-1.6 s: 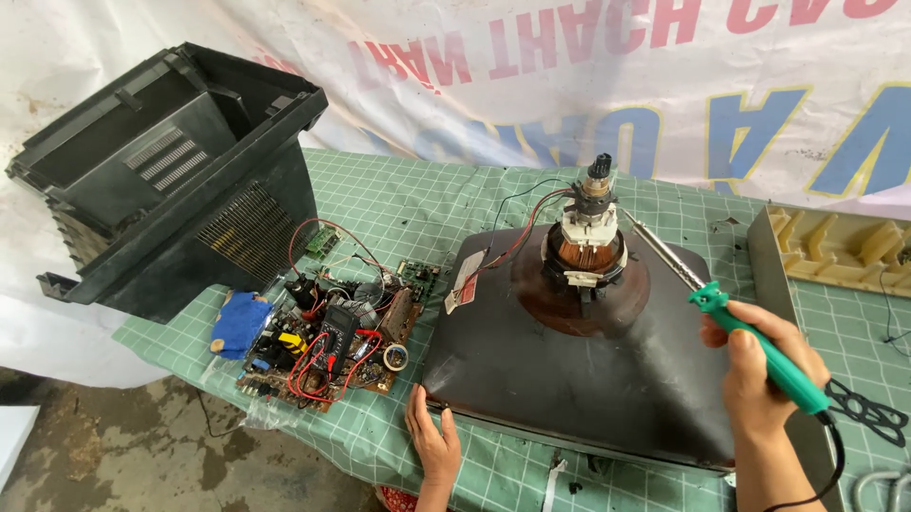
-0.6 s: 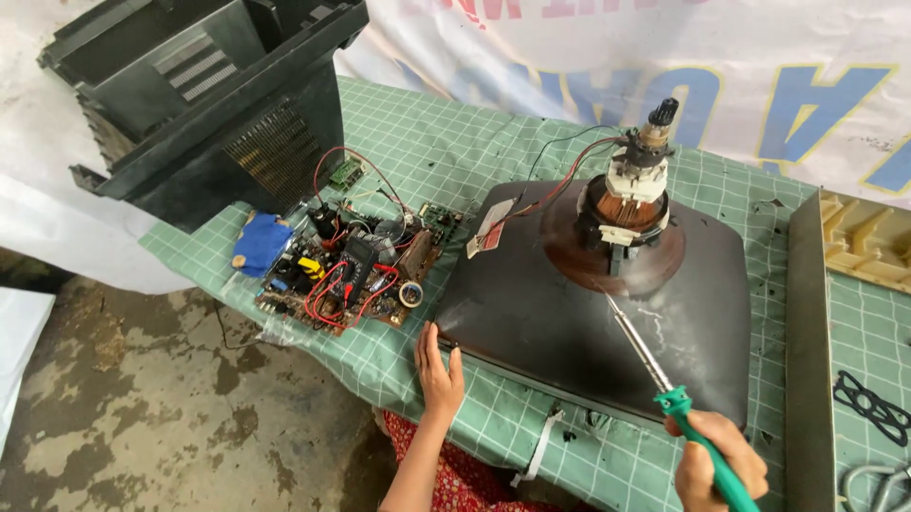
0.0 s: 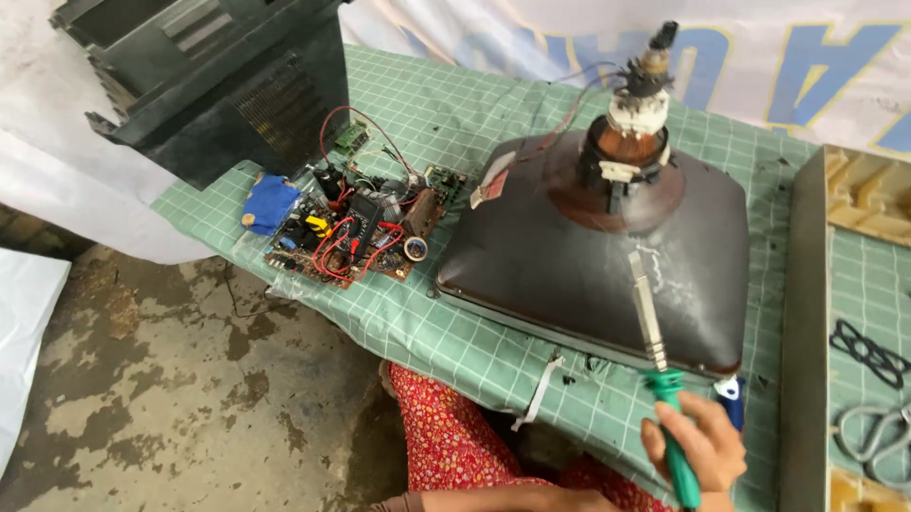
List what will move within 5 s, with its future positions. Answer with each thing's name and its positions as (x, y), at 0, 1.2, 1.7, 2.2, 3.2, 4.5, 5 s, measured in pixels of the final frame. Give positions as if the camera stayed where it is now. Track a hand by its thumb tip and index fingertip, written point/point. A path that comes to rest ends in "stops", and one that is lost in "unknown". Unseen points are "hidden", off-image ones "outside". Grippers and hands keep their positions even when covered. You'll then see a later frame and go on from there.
green-handled soldering iron: (665, 387) (521, 442) (478, 425) (483, 450) (511, 462) (389, 241) (451, 158)
left hand: outside (538, 458)/(543, 422) (491, 427)/(496, 403) (508, 466)/(496, 437) (529, 480)/(534, 462) (413, 247)/(395, 214) (467, 176)/(445, 154)
right hand: (657, 410)/(667, 407) outside/(515, 497) (574, 446)/(573, 439) (525, 481)/(537, 480) (541, 425)/(532, 444) (519, 474)/(510, 458) unknown

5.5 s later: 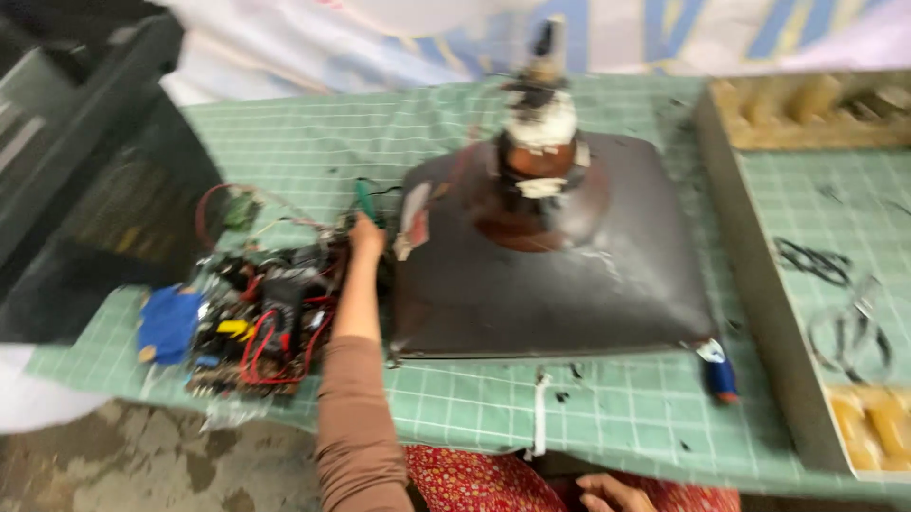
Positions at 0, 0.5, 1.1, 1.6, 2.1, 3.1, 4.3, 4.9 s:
CRT picture tube: (544, 242) (544, 242) (544, 242) (542, 248) (543, 251) (545, 236) (540, 229) (532, 216)
left hand: (375, 229)/(365, 221) (323, 254)/(302, 233) (405, 366)/(350, 354) (429, 354)/(372, 348) (419, 341)/(370, 328) (439, 355)/(385, 337) (437, 344)/(384, 331) (424, 317)/(380, 297)
right hand: (587, 501)/(584, 484) (680, 464)/(671, 447) (698, 373)/(719, 340) (690, 367)/(718, 332) (675, 380)/(712, 347) (696, 348)/(719, 309) (691, 324)/(707, 302) (672, 324)/(692, 300)

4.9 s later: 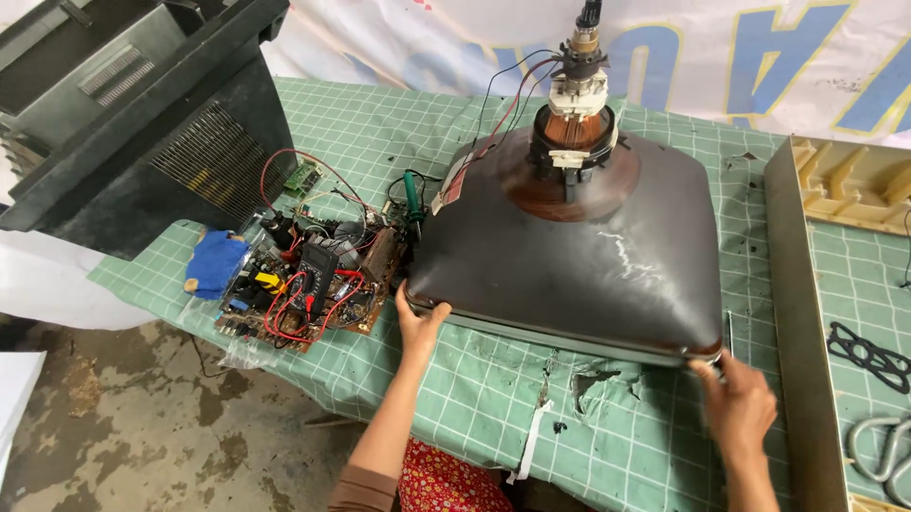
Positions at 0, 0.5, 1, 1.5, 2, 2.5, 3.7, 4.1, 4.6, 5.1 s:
CRT picture tube: (569, 230) (571, 222) (575, 224) (569, 221) (554, 220) (552, 221) (578, 229) (558, 222) stops
left hand: (447, 308)/(409, 281) (474, 344)/(429, 326) (476, 353)/(447, 330) (493, 372)/(465, 348) (505, 383)/(476, 356) (518, 390)/(491, 359) (422, 258)/(409, 247) (446, 284)/(421, 272) (468, 326)/(446, 301) (462, 329)/(441, 307)
right hand: (694, 366)/(721, 346) (725, 305)/(775, 298) (651, 292)/(720, 288) (685, 269)/(727, 240) (690, 247)/(720, 221) (654, 286)/(671, 263) (511, 382)/(583, 327) (503, 378)/(577, 323) (500, 372)/(578, 326) (518, 364)/(592, 317)

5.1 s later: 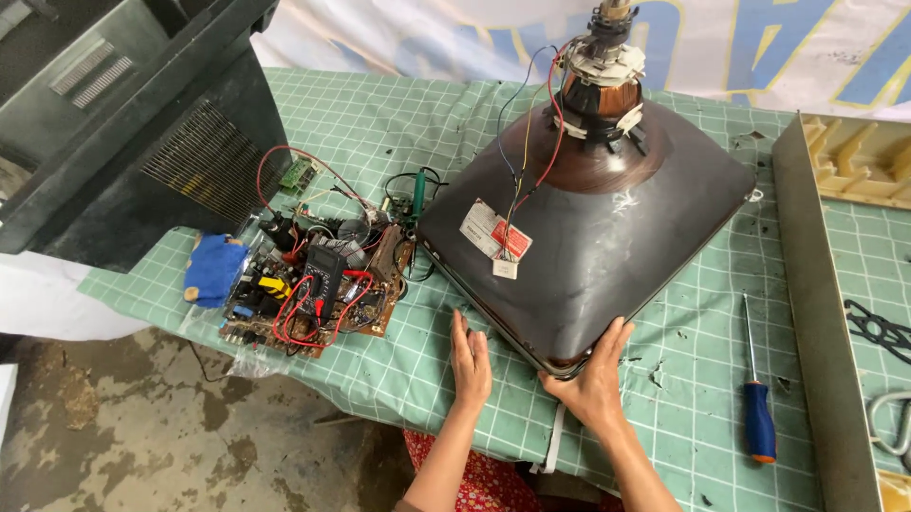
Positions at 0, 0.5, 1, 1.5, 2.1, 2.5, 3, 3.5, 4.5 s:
CRT picture tube: (584, 218) (586, 213) (585, 212) (580, 208) (579, 202) (585, 196) (588, 192) (588, 173) (589, 176)
left hand: (482, 336)/(457, 314) (489, 336)/(465, 313) (490, 340)/(465, 316) (503, 347)/(495, 329) (544, 391)/(533, 359) (541, 382)/(531, 357) (535, 409)/(520, 373) (546, 396)/(527, 355) (508, 452)/(501, 426)
right hand: (544, 371)/(623, 321) (575, 377)/(645, 309) (614, 373)/(676, 283) (639, 370)/(684, 282) (673, 355)/(694, 268) (683, 342)/(705, 257) (663, 331)/(706, 270) (633, 321)/(697, 273) (631, 325)/(705, 279)

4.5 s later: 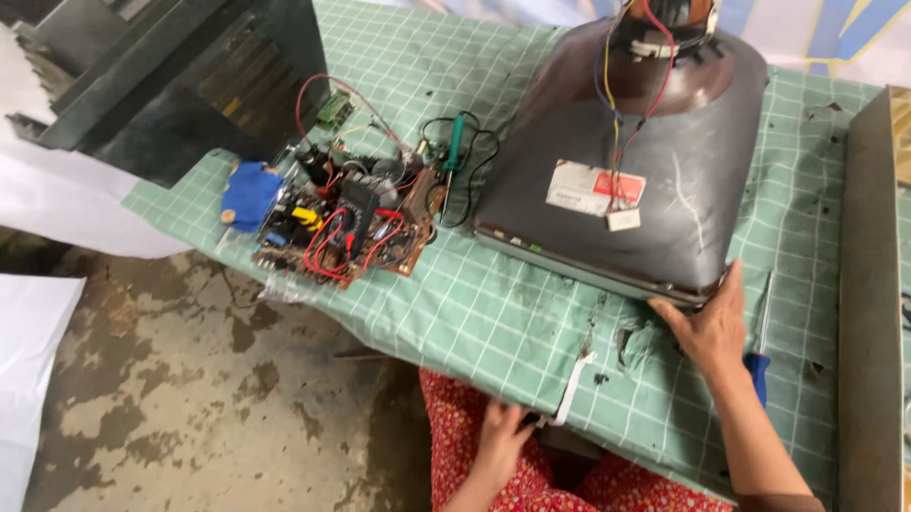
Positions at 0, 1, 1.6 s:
CRT picture tube: (629, 145) (593, 154) (602, 160)
left hand: (514, 414)/(509, 391) (525, 380)/(525, 365) (525, 379)/(524, 363)
right hand: (654, 305)/(741, 263) (617, 277)/(656, 253) (621, 299)/(693, 262)

